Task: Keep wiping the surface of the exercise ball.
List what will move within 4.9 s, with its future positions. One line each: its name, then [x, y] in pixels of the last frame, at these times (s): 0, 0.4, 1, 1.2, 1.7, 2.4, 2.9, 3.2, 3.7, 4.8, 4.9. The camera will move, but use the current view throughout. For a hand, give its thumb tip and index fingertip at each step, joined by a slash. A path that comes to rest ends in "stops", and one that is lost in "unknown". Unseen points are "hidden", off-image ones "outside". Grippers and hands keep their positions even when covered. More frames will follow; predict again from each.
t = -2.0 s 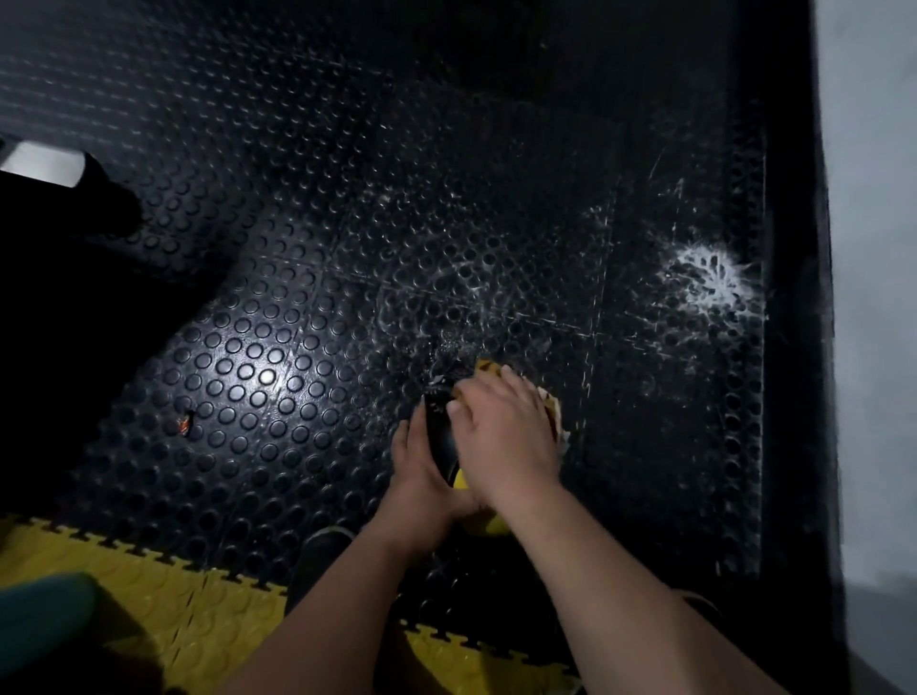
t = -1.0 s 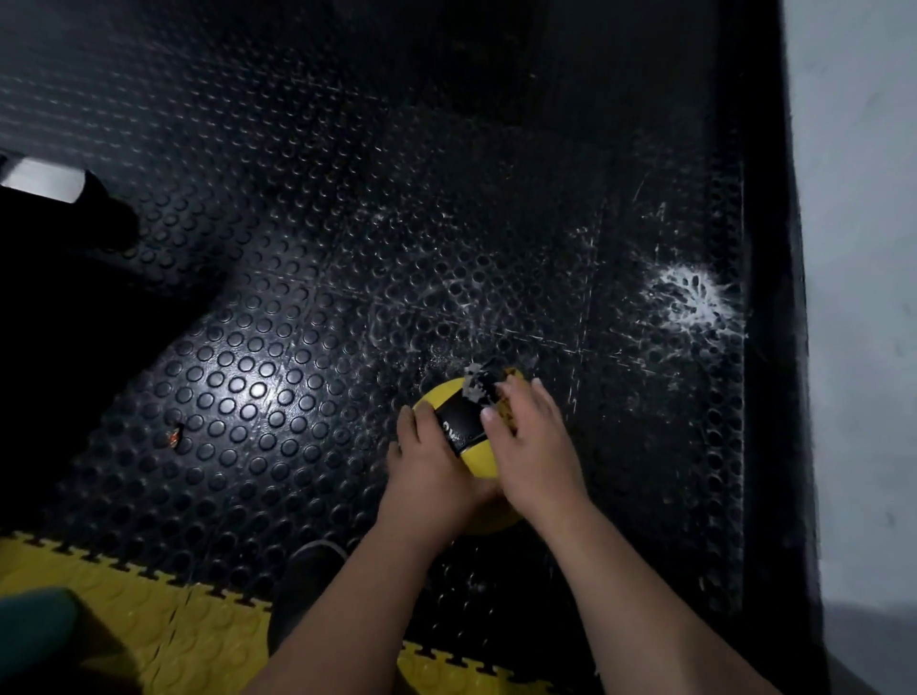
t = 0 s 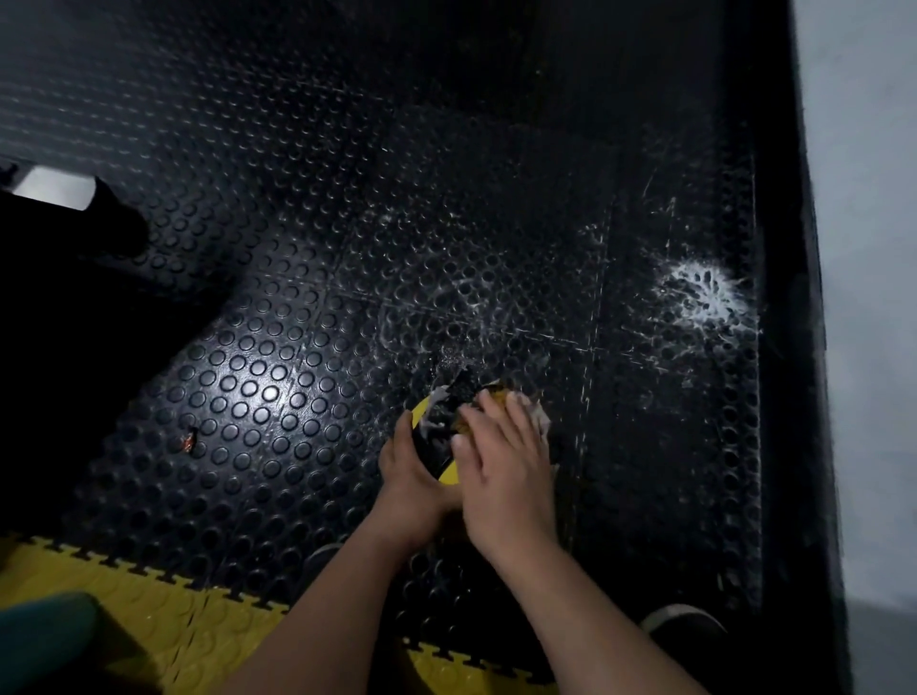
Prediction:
yellow and black medicine ball: [470, 460] [473, 458] [473, 460] [473, 461] [476, 462] [483, 474] [492, 466] [483, 474] [481, 467] [477, 474] [477, 476]
patterned cleaning cloth: [477, 406] [500, 392] [487, 393] [522, 406] [455, 398] [461, 400] [562, 447] [549, 474] [523, 417] [487, 410] [483, 409]
left hand: [489, 486]/[413, 410] [492, 481]/[414, 407] [491, 488]/[409, 413] [503, 493]/[412, 414] [485, 448]/[442, 458] [521, 519]/[442, 417] [518, 510]/[454, 396] [506, 497]/[417, 407] [501, 476]/[412, 402] [493, 482]/[428, 411] [498, 496]/[423, 415]
right hand: [460, 429]/[459, 400] [499, 410]/[492, 403] [488, 414]/[488, 399] [541, 409]/[529, 408] [422, 423]/[422, 406] [470, 398]/[472, 410] [562, 404]/[541, 418] [567, 431]/[545, 445] [531, 418]/[517, 420] [465, 418]/[478, 392] [475, 417]/[484, 399]

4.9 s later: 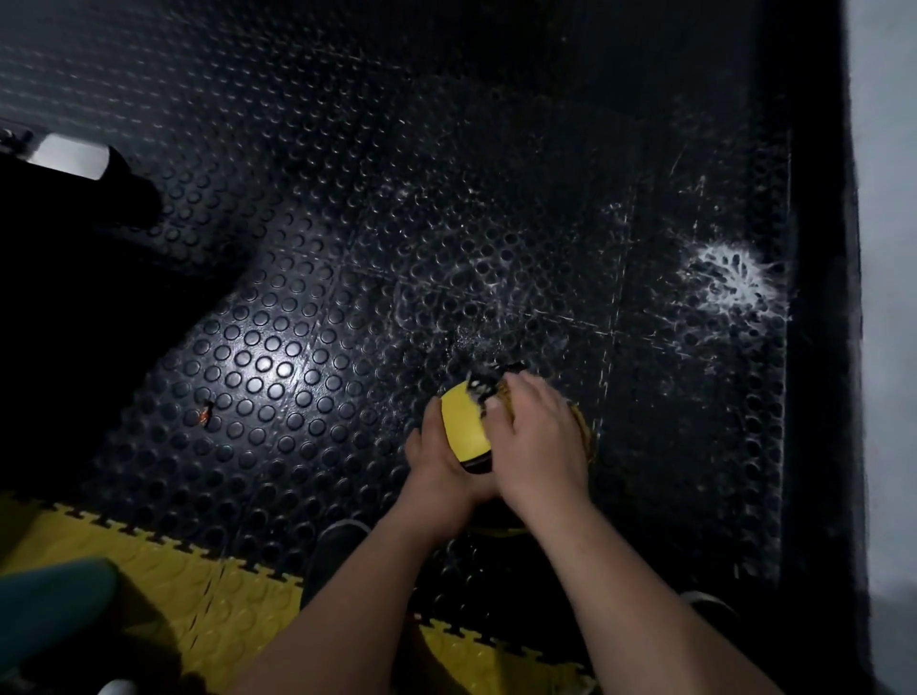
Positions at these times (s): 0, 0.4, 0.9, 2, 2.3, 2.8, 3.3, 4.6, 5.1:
yellow and black medicine ball: [494, 457] [495, 454] [500, 456] [504, 458] [505, 455] [510, 442] [496, 444] [507, 447] [498, 448]
patterned cleaning cloth: [502, 390] [521, 392] [526, 390] [532, 400] [567, 434] [554, 404] [521, 377] [555, 440] [550, 386]
left hand: [515, 477]/[439, 394] [518, 472]/[442, 389] [522, 467]/[449, 389] [516, 471]/[442, 400] [517, 485]/[441, 391] [537, 455]/[446, 381] [520, 462]/[441, 384] [548, 475]/[457, 388] [522, 421]/[458, 382]
right hand: [494, 397]/[502, 379] [501, 403]/[514, 386] [494, 394]/[500, 378] [471, 392]/[473, 391] [534, 375]/[532, 398] [553, 355]/[541, 382] [494, 381]/[496, 383] [515, 352]/[518, 359] [462, 397]/[474, 376]

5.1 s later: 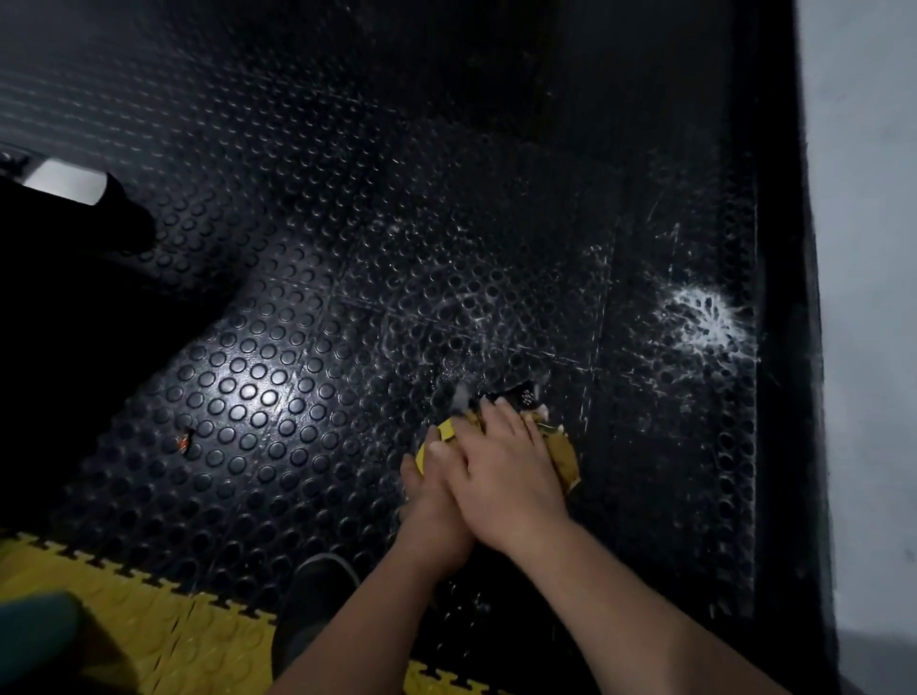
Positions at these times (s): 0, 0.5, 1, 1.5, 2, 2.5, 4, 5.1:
patterned cleaning cloth: [530, 424] [517, 460] [533, 411] [510, 426] [517, 443] [523, 426] [537, 460] [544, 511]
left hand: [503, 458]/[441, 416] [529, 518]/[442, 423] [525, 490]/[442, 419] [501, 495]/[430, 417] [525, 504]/[436, 416] [499, 475]/[433, 416] [524, 493]/[435, 411] [492, 498]/[428, 414]
right hand: [445, 434]/[457, 412] [500, 385]/[499, 406] [476, 413]/[489, 404] [471, 438]/[484, 410] [518, 390]/[527, 391] [468, 428]/[486, 403] [555, 404]/[546, 417] [538, 458]/[506, 472]

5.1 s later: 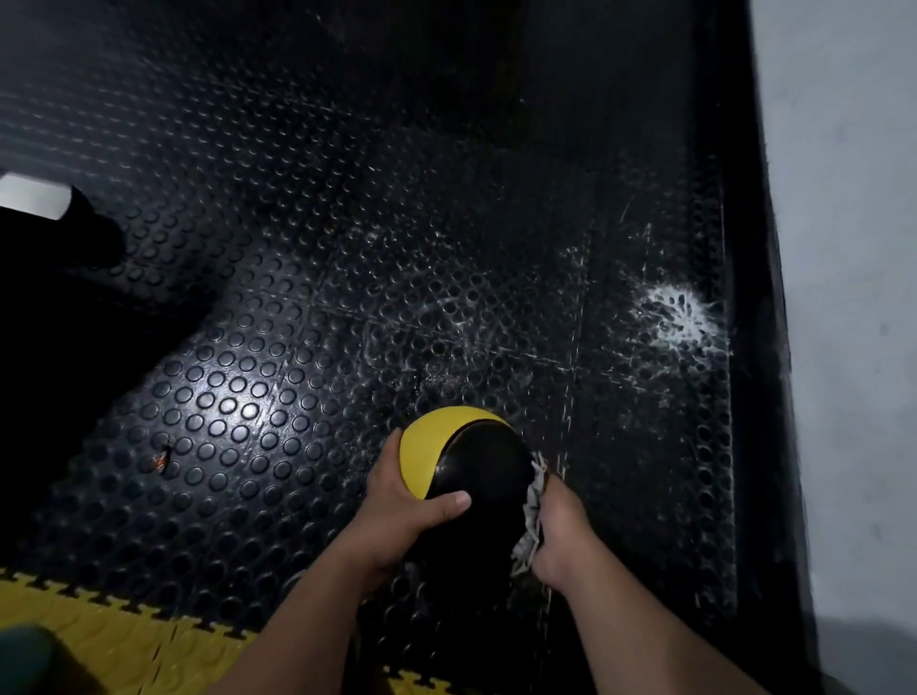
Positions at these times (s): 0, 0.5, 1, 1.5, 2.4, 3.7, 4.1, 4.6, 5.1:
yellow and black medicine ball: [467, 481] [468, 492] [464, 487] [472, 498] [475, 485] [476, 487] [477, 491] [469, 489] [447, 488]
patterned cleaning cloth: [532, 512] [517, 475] [496, 443] [502, 452] [483, 428] [509, 432] [538, 463] [502, 439] [504, 472]
left hand: [479, 501]/[412, 420] [497, 496]/[421, 424] [502, 504]/[406, 431] [523, 514]/[418, 435] [487, 499]/[419, 448] [523, 523]/[429, 435] [518, 523]/[426, 434] [495, 514]/[412, 429] [457, 518]/[406, 434]
right hand: [523, 459]/[492, 474] [526, 458]/[514, 441] [501, 438]/[507, 422] [509, 411]/[510, 418] [436, 435]/[430, 419] [525, 416]/[516, 422] [536, 414]/[514, 438] [505, 431]/[509, 417] [512, 471]/[531, 443]

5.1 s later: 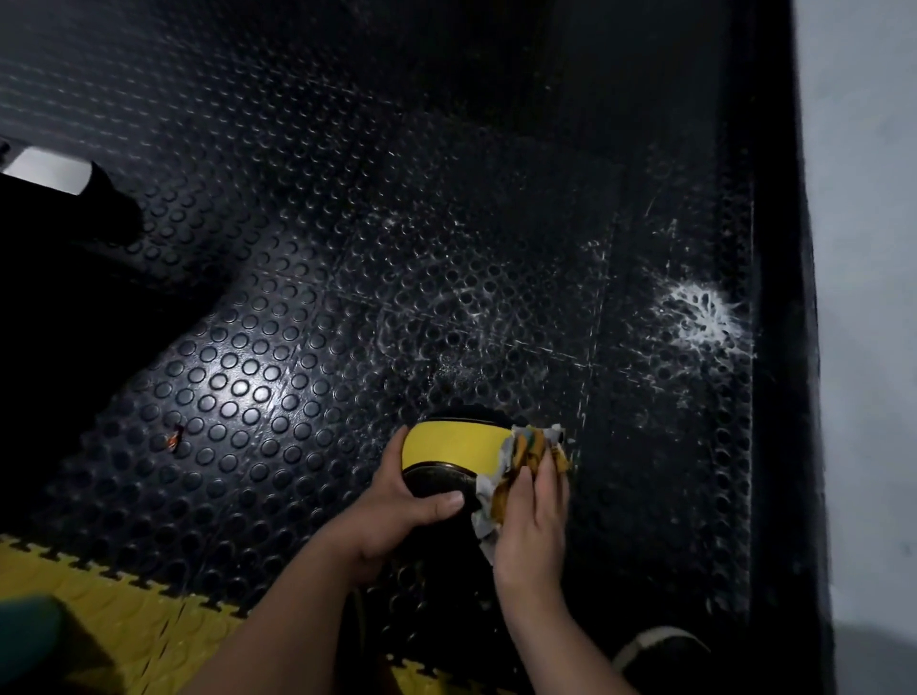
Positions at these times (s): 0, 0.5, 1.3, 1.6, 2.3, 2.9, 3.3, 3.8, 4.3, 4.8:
yellow and black medicine ball: [458, 480] [460, 476] [466, 480] [467, 489] [466, 492] [478, 501] [473, 502] [491, 500] [489, 508] [497, 505]
patterned cleaning cloth: [517, 467] [527, 464] [542, 481] [525, 473] [484, 427] [466, 419] [446, 431] [518, 444] [452, 419] [519, 441]
left hand: [469, 511]/[418, 423] [469, 485]/[413, 421] [439, 521]/[431, 445] [496, 496]/[416, 419] [499, 504]/[403, 427] [522, 522]/[420, 430] [518, 524]/[420, 428] [530, 537]/[435, 430] [526, 538]/[433, 430] [536, 548]/[446, 431]
right hand: [526, 467]/[545, 439] [548, 449]/[539, 439] [552, 456]/[530, 447] [538, 438]/[524, 431] [493, 422]/[497, 408] [468, 411]/[465, 413] [451, 417]/[450, 424] [508, 412]/[503, 418] [460, 420]/[457, 423] [496, 416]/[493, 418]

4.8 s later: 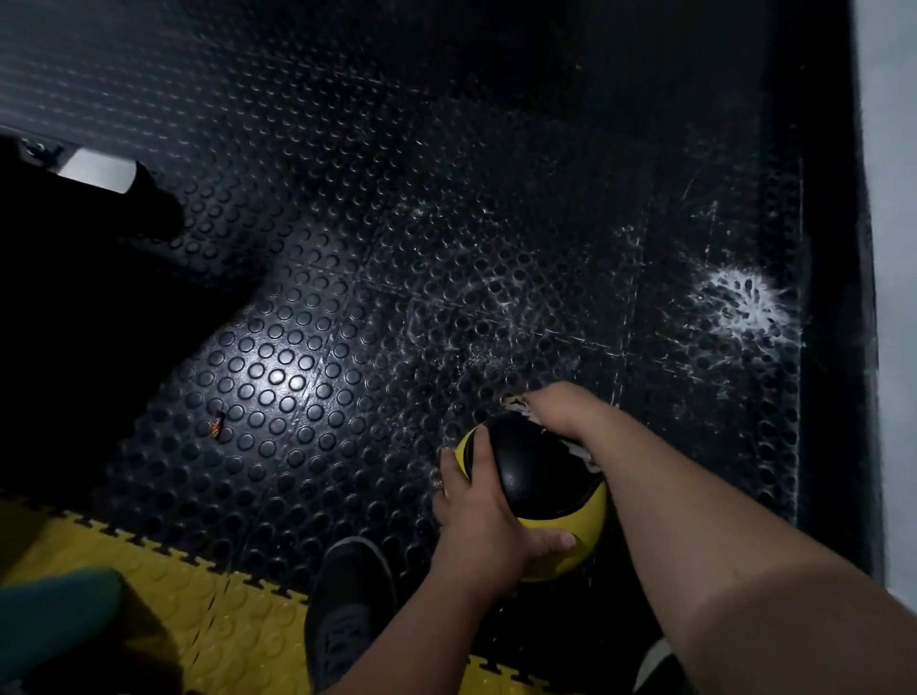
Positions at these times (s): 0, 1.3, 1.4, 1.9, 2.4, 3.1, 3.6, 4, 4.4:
yellow and black medicine ball: [530, 494] [521, 494] [520, 493] [514, 474] [502, 471] [511, 475] [506, 476] [506, 472] [511, 468]
patterned cleaning cloth: [552, 431] [587, 479] [580, 473] [581, 473] [529, 414] [510, 392] [515, 408] [558, 432] [570, 454]
left hand: [570, 538]/[478, 420] [547, 544]/[464, 419] [540, 548]/[460, 422] [552, 518]/[456, 404] [521, 508]/[440, 407] [532, 518]/[449, 407] [541, 521]/[456, 408] [542, 515]/[458, 405] [541, 502]/[455, 402]
right hand: [528, 406]/[525, 408] [569, 436]/[549, 456] [575, 436]/[549, 445] [590, 424]/[566, 429] [527, 408]/[521, 403] [497, 379]/[496, 386] [525, 407]/[524, 401] [573, 411]/[554, 410] [590, 418]/[571, 406]

